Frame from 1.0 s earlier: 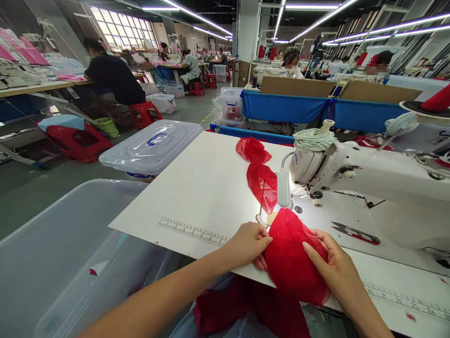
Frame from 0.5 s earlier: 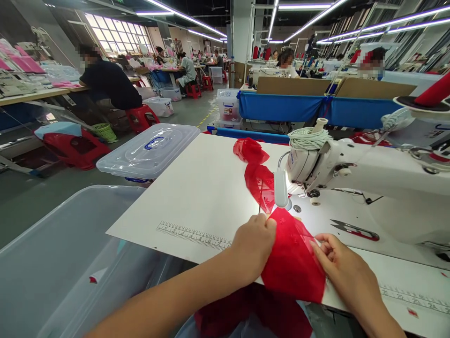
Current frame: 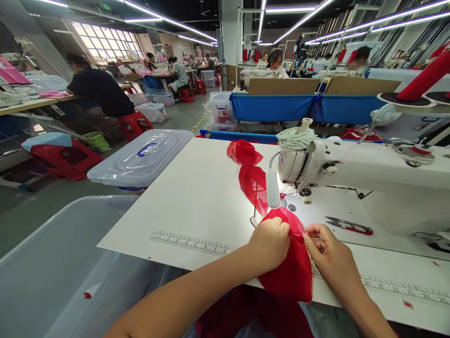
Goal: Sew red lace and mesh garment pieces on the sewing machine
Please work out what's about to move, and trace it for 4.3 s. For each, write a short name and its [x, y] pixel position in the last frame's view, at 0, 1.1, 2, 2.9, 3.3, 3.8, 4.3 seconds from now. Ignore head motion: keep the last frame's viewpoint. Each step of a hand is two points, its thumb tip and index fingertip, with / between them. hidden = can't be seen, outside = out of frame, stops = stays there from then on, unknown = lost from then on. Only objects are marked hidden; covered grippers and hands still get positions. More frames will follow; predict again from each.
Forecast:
left hand: [288, 239]/[284, 244] [272, 235]/[279, 226] [268, 227]/[277, 217] [252, 206]/[259, 207] [276, 225]/[279, 218] [279, 233]/[277, 209] [281, 229]/[276, 209]
right hand: [303, 235]/[304, 235] [297, 239]/[299, 241] [290, 236]/[281, 231] [289, 229]/[275, 223] [292, 227]/[276, 218] [293, 224]/[279, 213] [293, 221]/[280, 215]

